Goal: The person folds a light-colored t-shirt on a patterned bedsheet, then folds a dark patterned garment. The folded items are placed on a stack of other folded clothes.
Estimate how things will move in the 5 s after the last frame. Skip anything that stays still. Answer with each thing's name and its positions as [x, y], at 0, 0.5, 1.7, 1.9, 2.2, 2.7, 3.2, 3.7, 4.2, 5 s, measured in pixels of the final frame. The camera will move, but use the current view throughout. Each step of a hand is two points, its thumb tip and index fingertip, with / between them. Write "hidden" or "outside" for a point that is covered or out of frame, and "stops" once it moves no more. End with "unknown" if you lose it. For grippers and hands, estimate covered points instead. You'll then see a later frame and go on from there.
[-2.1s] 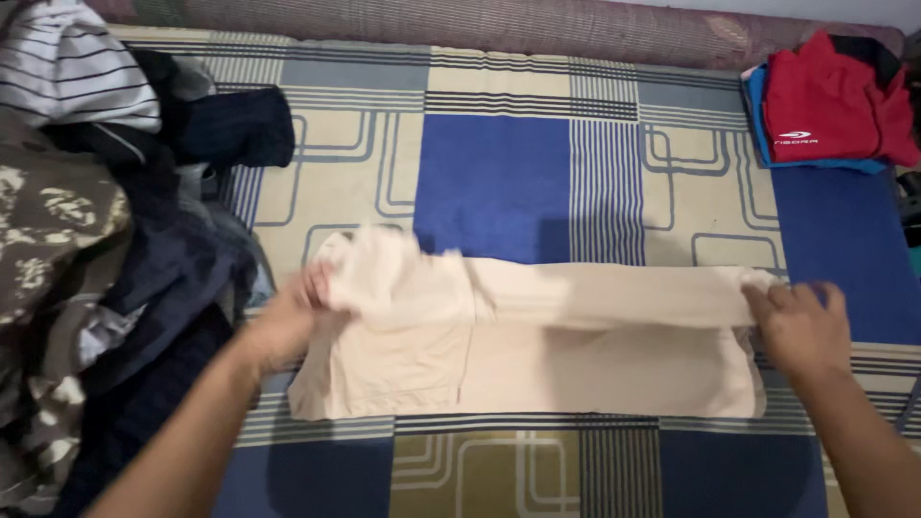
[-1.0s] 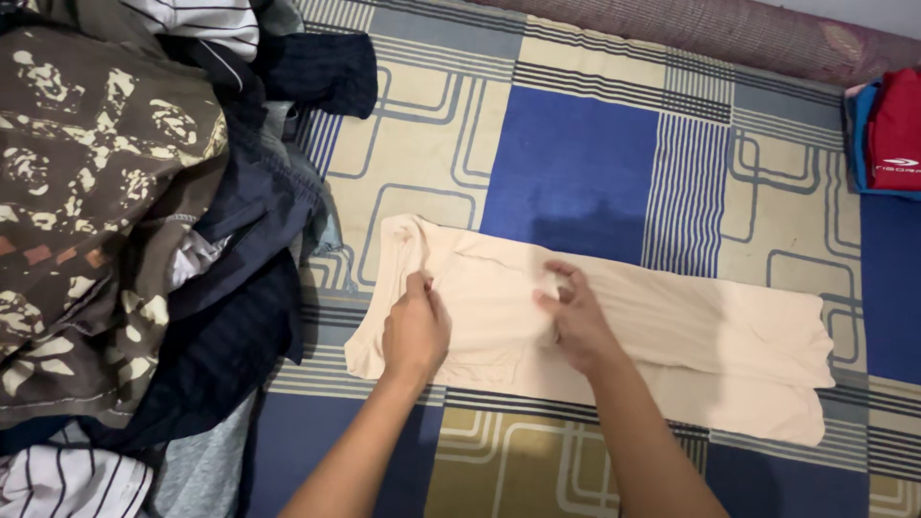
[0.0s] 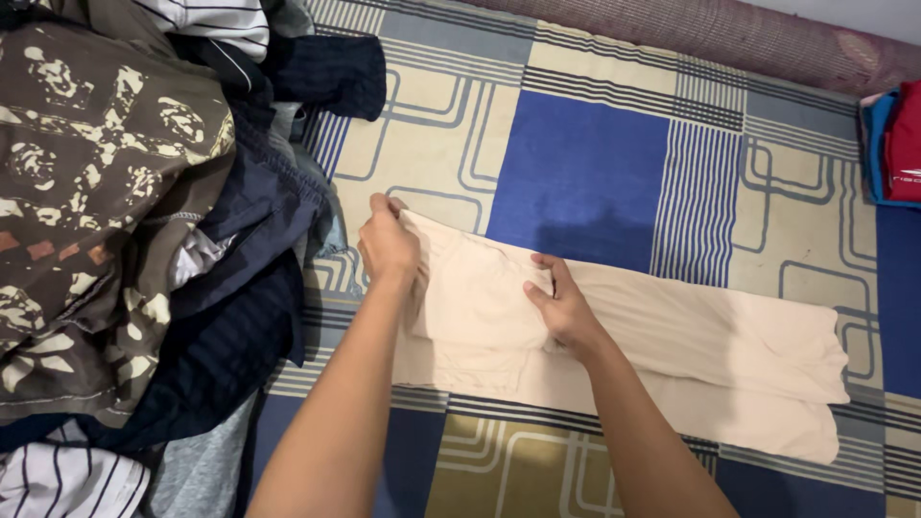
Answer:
cream t-shirt: [612, 331] [613, 335] [610, 337] [610, 336] [615, 340] [604, 337] [632, 341] [637, 335] [637, 329] [626, 330]
left hand: [395, 223]/[398, 205] [481, 266]/[478, 246] [446, 280]/[453, 253] [445, 285]/[446, 249] [450, 282]/[444, 242] [593, 319]/[598, 282] [697, 317]/[706, 274] [690, 317]/[703, 275] stops
right hand: [526, 286]/[531, 263] [535, 283]/[533, 281] [551, 282]/[537, 262] [532, 291]/[543, 251] [526, 291]/[547, 246] [757, 325]/[766, 301] [835, 286]/[847, 302] [864, 281]/[874, 288] [847, 287]/[863, 296] [854, 291]/[871, 297]

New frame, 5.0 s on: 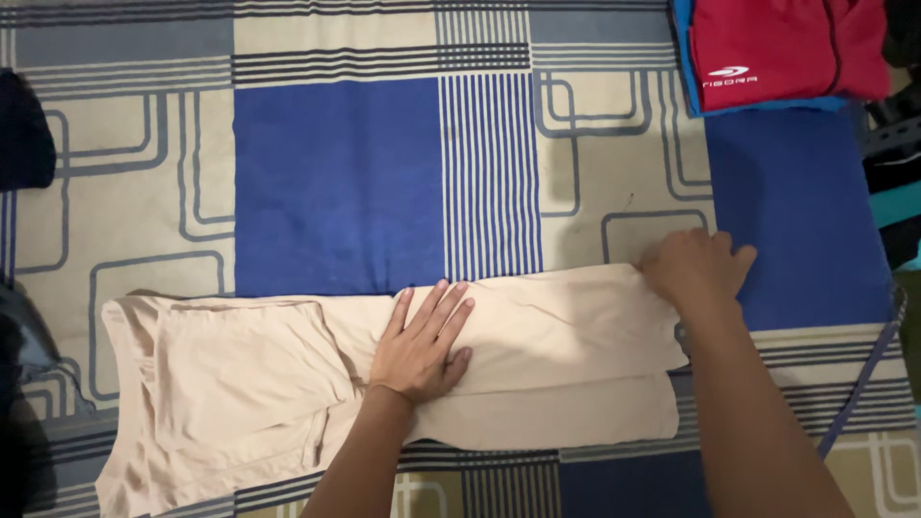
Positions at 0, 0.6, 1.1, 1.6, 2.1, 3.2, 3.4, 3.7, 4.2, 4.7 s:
cream t-shirt: [403, 377] [410, 383] [383, 382] [381, 385] [384, 392] [430, 357] [428, 355] [426, 358] [420, 364] [383, 418]
left hand: [464, 349]/[467, 300] [409, 345]/[401, 324] [360, 299]/[353, 299] [418, 398]/[429, 339] [414, 453]/[431, 397] [431, 269]/[424, 270] [431, 267]/[423, 264] [432, 266]/[424, 262] [429, 279]/[422, 270] [439, 386]/[431, 329]
right hand: [649, 262]/[670, 261] [671, 267]/[688, 262] [599, 260]/[599, 259] [459, 361]/[456, 314] [476, 410]/[487, 361] [592, 231]/[601, 238] [602, 228]/[626, 245] [625, 258]/[646, 253] [655, 308]/[684, 327] [595, 388]/[591, 339]

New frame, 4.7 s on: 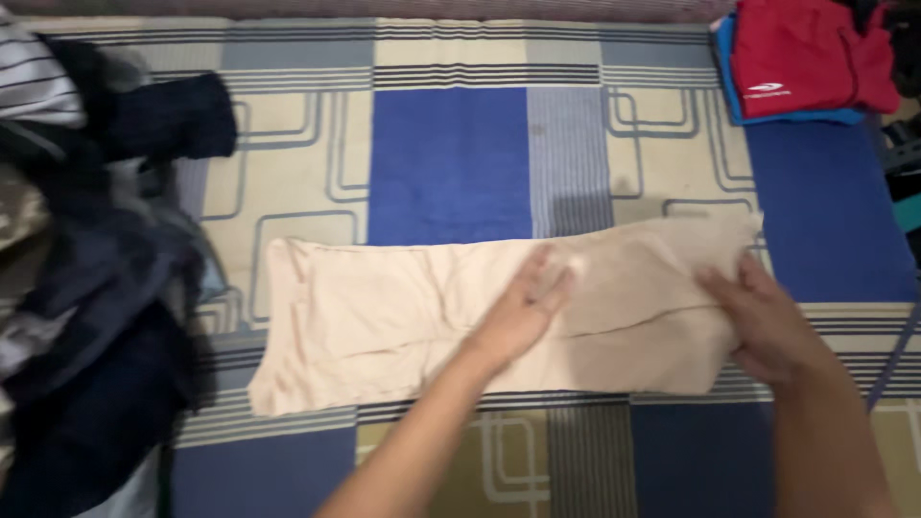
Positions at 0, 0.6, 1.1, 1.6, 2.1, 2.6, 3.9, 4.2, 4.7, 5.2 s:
cream t-shirt: [504, 317] [393, 323] [397, 323] [395, 315] [397, 319] [409, 312] [399, 319] [385, 320] [387, 324] [408, 316]
left hand: [563, 274]/[545, 244] [280, 325]/[300, 308] [282, 338]/[248, 311] [298, 263]/[244, 245] [289, 261]/[260, 263] [266, 242]/[264, 247] [361, 394]/[361, 336] [297, 424]/[320, 380] [333, 404]/[335, 377] [289, 301]/[259, 261]
right hand: [698, 275]/[686, 249] [469, 330]/[477, 283] [422, 305]/[449, 261] [429, 294]/[451, 251] [439, 288]/[460, 246] [497, 221]/[508, 224] [416, 299]/[435, 256] [388, 299]/[419, 258] [470, 347]/[516, 318] [464, 257]/[489, 218]

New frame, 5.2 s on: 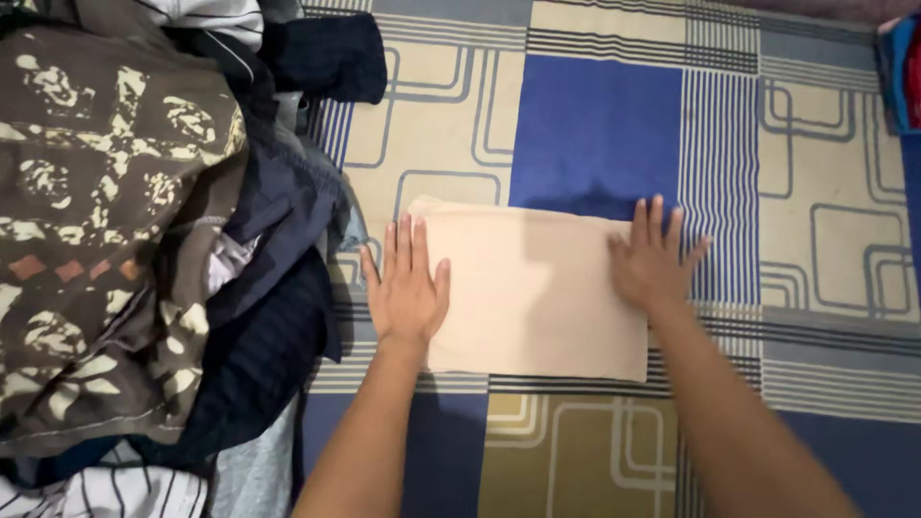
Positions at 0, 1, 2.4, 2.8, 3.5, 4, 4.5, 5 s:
cream t-shirt: [530, 292] [530, 292] [515, 281] [516, 280] [519, 282] [526, 271] [703, 52] [598, 203]
left hand: [441, 262]/[414, 219] [429, 247]/[409, 205] [457, 187]/[449, 160] [539, 254]/[526, 204] [539, 259]/[530, 208] [510, 315]/[507, 262] [432, 220]/[450, 216] [554, 240]/[539, 199]
right hand: [612, 236]/[641, 199] [617, 166]/[613, 141] [619, 227]/[619, 214] [613, 227]/[619, 212] [614, 212]/[639, 210] [615, 233]/[615, 235] [670, 146]/[672, 90] [579, 259]/[582, 219]

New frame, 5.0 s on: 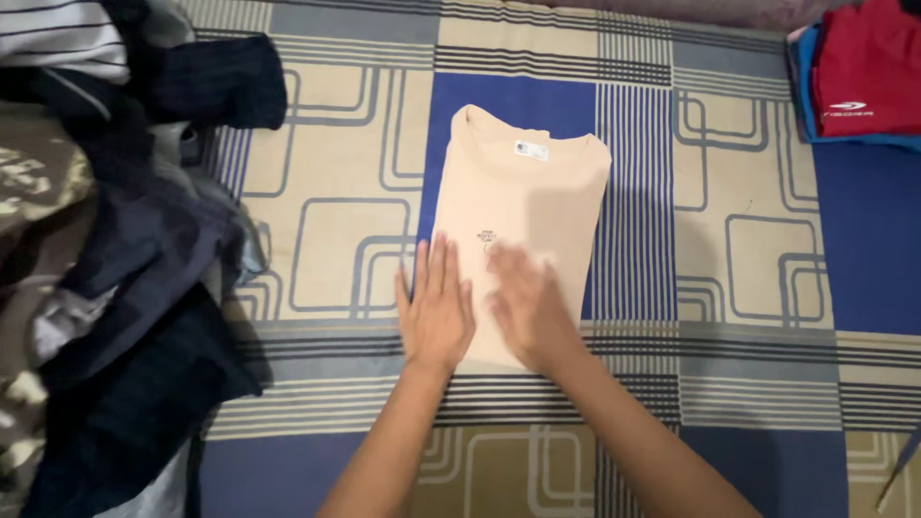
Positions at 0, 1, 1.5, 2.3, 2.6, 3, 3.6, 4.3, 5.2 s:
cream t-shirt: [518, 237] [528, 223] [519, 231] [518, 252] [573, 132] [524, 266] [509, 275] [779, 367] hidden
left hand: [466, 283]/[448, 240] [464, 279]/[446, 240] [460, 283]/[443, 241] [482, 200]/[467, 206] [479, 81]/[491, 83] [467, 251]/[448, 260] [443, 258]/[429, 263] [727, 345]/[641, 318] unknown
right hand: [489, 303]/[492, 261] [451, 244]/[438, 192] [575, 175]/[606, 132] [571, 223]/[565, 229] [685, 111]/[657, 100] [588, 267]/[592, 276] [571, 264]/[588, 276] outside/[917, 346] unknown

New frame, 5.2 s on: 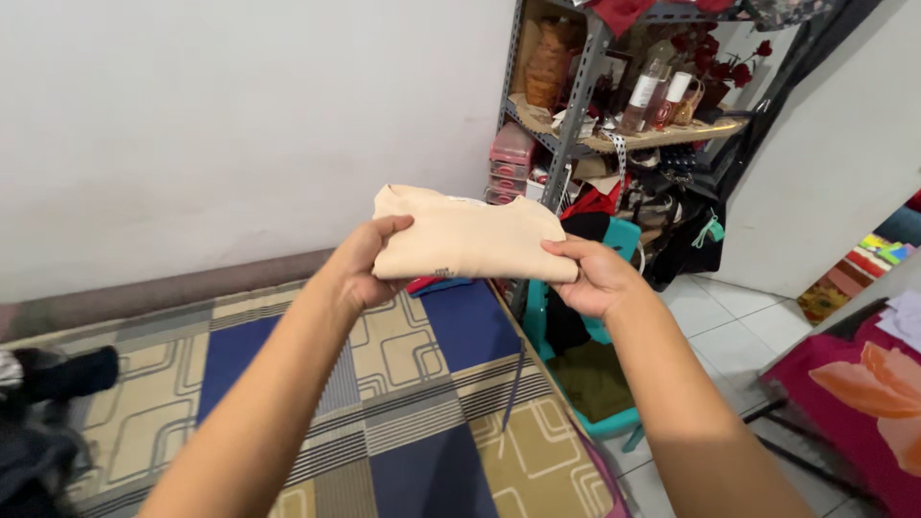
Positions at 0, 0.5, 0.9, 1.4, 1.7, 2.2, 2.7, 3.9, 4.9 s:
cream t-shirt: [472, 239] [485, 197] [455, 238] [442, 261] [412, 264] stops
left hand: [406, 218]/[426, 225] [441, 181]/[454, 186] [427, 228]/[424, 224] [422, 257]/[397, 253] [441, 250]/[428, 240] [442, 253]/[430, 238] [309, 262]/[295, 232] outside outside
right hand: [550, 240]/[535, 227] [544, 188]/[536, 166] [494, 232]/[485, 217] [471, 251]/[465, 241] [447, 253]/[446, 241] [448, 257]/[447, 243] [423, 231]/[414, 204] outside outside

